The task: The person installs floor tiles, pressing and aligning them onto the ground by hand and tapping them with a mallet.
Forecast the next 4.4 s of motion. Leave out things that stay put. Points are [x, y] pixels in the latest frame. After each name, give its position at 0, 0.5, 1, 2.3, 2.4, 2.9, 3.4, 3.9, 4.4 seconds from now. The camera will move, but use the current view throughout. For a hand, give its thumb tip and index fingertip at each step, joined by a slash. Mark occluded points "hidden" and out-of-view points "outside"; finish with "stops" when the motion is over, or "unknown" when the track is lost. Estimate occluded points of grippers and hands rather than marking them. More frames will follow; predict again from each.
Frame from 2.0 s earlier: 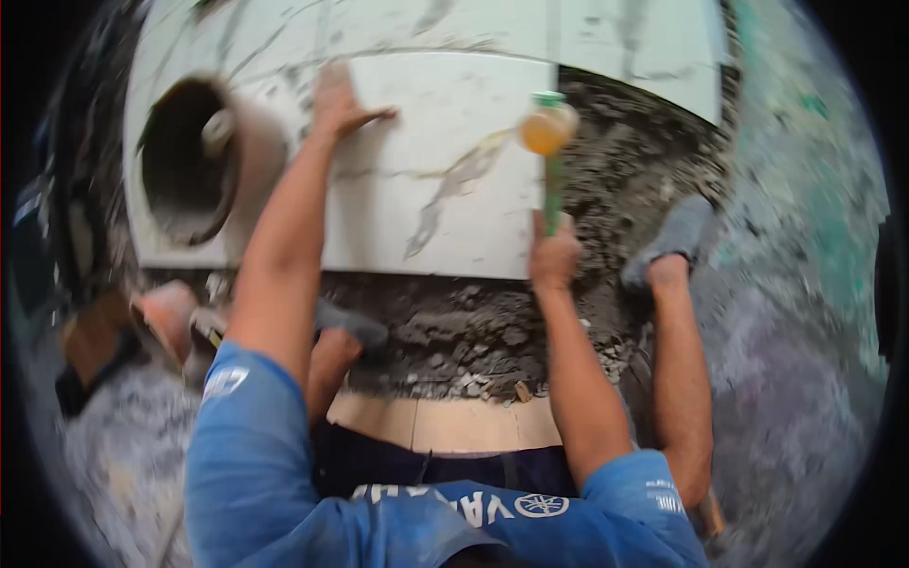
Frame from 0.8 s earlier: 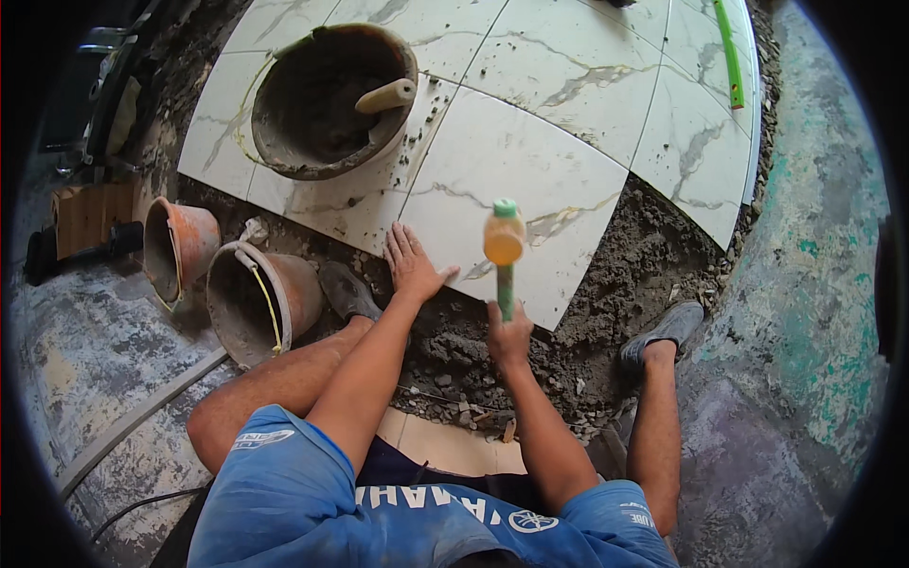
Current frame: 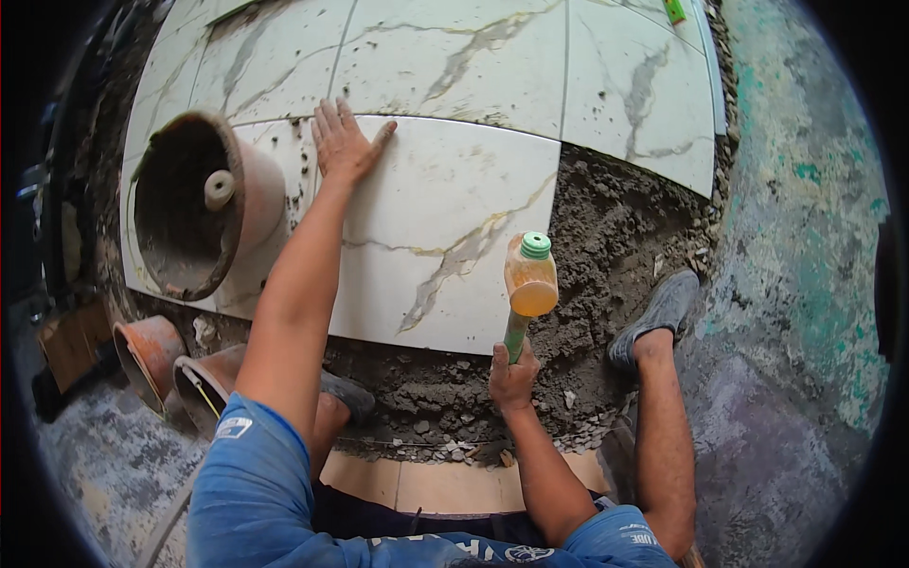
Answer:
mallet with amber head and green handle: [525, 304] [579, 300] [626, 287] [511, 419] [509, 406] [459, 453] [297, 505] [320, 493] [365, 512]
left hand: [395, 125]/[337, 96] [594, 193]/[579, 132] [480, 429]/[500, 409] unknown
right hand: [496, 343]/[504, 347] [544, 330]/[539, 335] [588, 335]/[577, 336] [473, 449]/[488, 437] [473, 444]/[484, 439] [436, 508]/[460, 475] [408, 543]/[415, 522] [431, 500]/[432, 493] [423, 533]/[449, 492]

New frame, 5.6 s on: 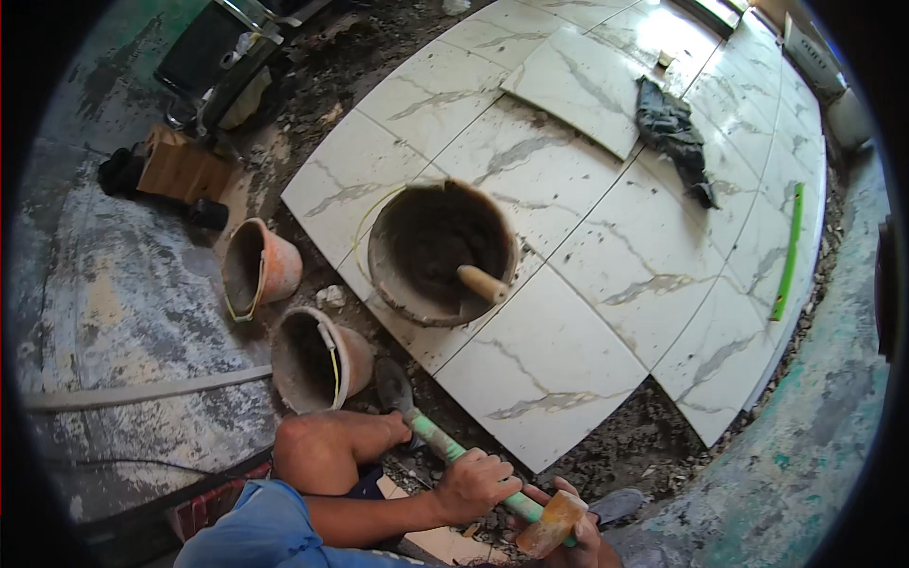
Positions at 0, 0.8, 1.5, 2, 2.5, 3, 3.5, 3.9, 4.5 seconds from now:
mallet with amber head and green handle: [516, 501] outside hidden hidden hidden hidden outside outside outside
left hand: [504, 495]/[502, 493] [187, 353]/[185, 352] [142, 397]/[144, 388] [135, 378]/[139, 381] [148, 399]/[152, 402] [141, 308]/[146, 313] outside outside/[197, 1] outside

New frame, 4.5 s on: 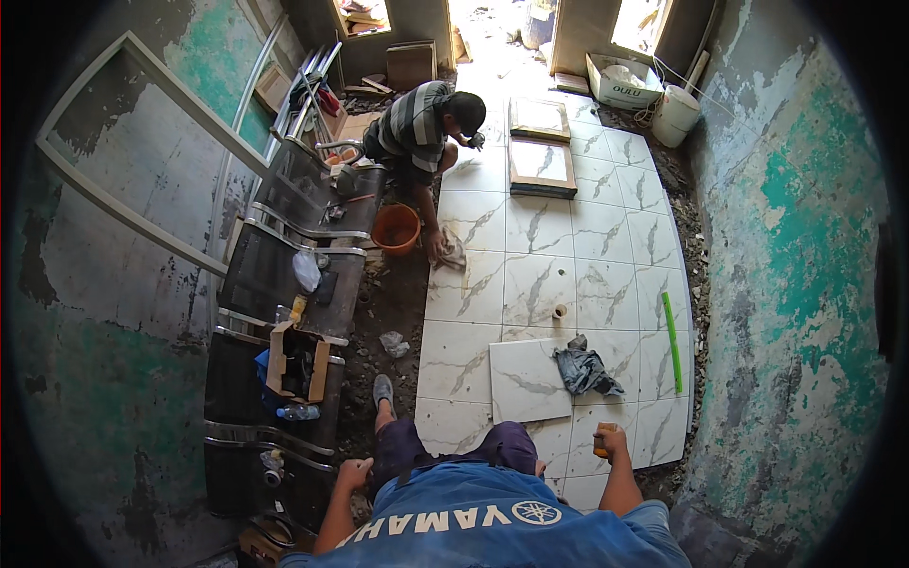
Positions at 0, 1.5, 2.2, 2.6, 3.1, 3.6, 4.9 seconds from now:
mallet with amber head and green handle: [604, 439] [466, 242] [453, 257] [454, 304] [459, 324] [488, 294] [421, 71]
left hand: [371, 462]/[369, 471] [279, 218]/[280, 217] [321, 233]/[317, 239] [343, 207]/[341, 212] [348, 191]/[353, 186] [343, 190]/[342, 191] [343, 116]/[345, 119]
right hand: [594, 435]/[603, 427] [457, 242]/[468, 244] [456, 251]/[467, 255] [460, 293]/[470, 300] [466, 312]/[478, 317] [492, 283]/[504, 288] [422, 68]/[429, 72]

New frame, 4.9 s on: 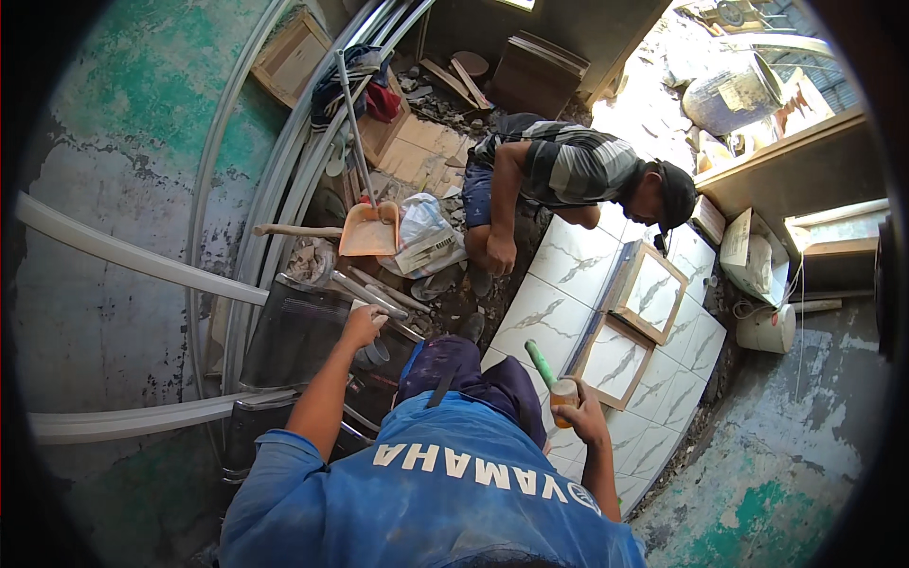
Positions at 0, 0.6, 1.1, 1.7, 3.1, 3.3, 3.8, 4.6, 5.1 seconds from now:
mallet with amber head and green handle: [552, 383] [509, 109] [529, 18] [504, 44] [517, 69] [512, 67] [520, 55] [511, 53] [499, 52]
left hand: [382, 324]/[384, 316] [347, 465]/[324, 452] [294, 236]/[282, 220] [331, 79]/[335, 77] outside outside outside stops
right hand: [554, 411]/[564, 383] [520, 136]/[518, 104] [519, 36]/[530, 22] [495, 48]/[509, 46] [499, 61]/[517, 77] [496, 56]/[513, 75] [504, 42]/[519, 63] [495, 38]/[508, 59] [484, 37]/[498, 59]

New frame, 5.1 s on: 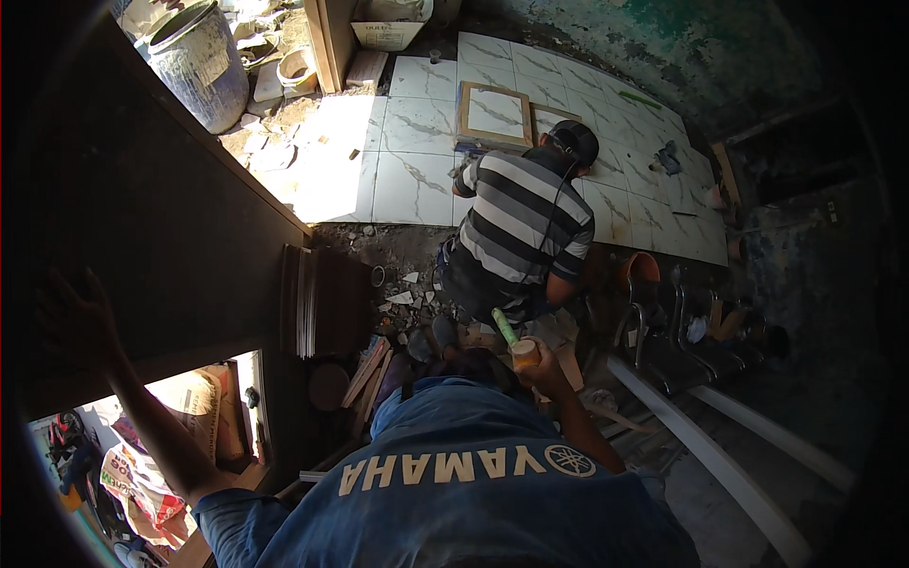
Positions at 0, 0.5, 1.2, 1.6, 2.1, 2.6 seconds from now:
mallet with amber head and green handle: [517, 344] [518, 342] [516, 330] [508, 325] [482, 270] [473, 158]
right hand: [515, 370]/[522, 341] [518, 368]/[526, 337] [519, 360]/[519, 326] [514, 353]/[514, 321] [479, 298]/[484, 268] [459, 185]/[471, 161]

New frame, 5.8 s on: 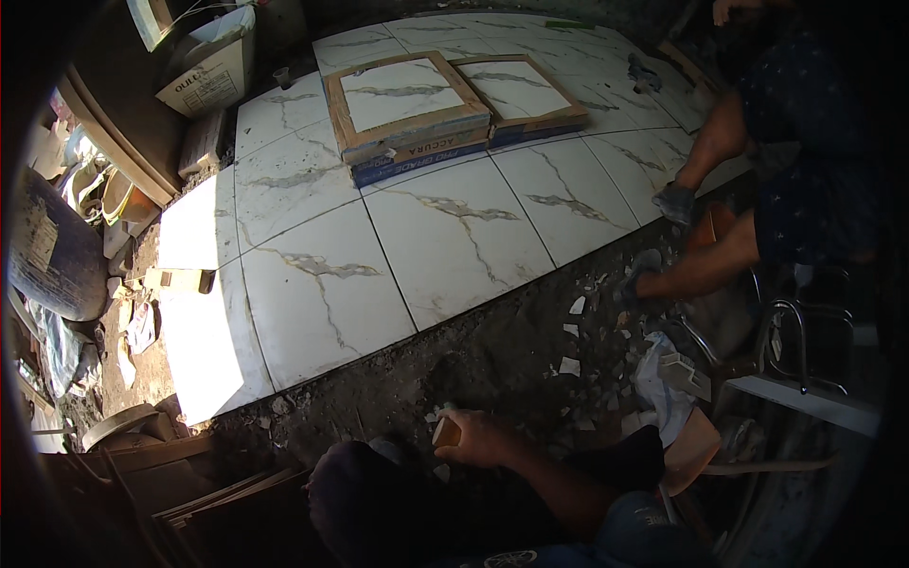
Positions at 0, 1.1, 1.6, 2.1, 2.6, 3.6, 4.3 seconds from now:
mallet with amber head and green handle: [446, 433] [484, 422] [490, 421] [503, 428] [551, 412] [711, 320] [694, 292]
left hand: [122, 425]/[88, 408] [290, 365]/[259, 355] [379, 348]/[346, 326] [430, 335]/[416, 303] [428, 330]/[415, 298] [425, 335]/[414, 300] [571, 264]/[574, 231]
right hand: [441, 451]/[445, 414] [492, 446]/[499, 410] [496, 437]/[507, 404] [509, 442]/[525, 407] [558, 421]/[580, 396] [728, 317]/[730, 316] [708, 299]/[706, 300]

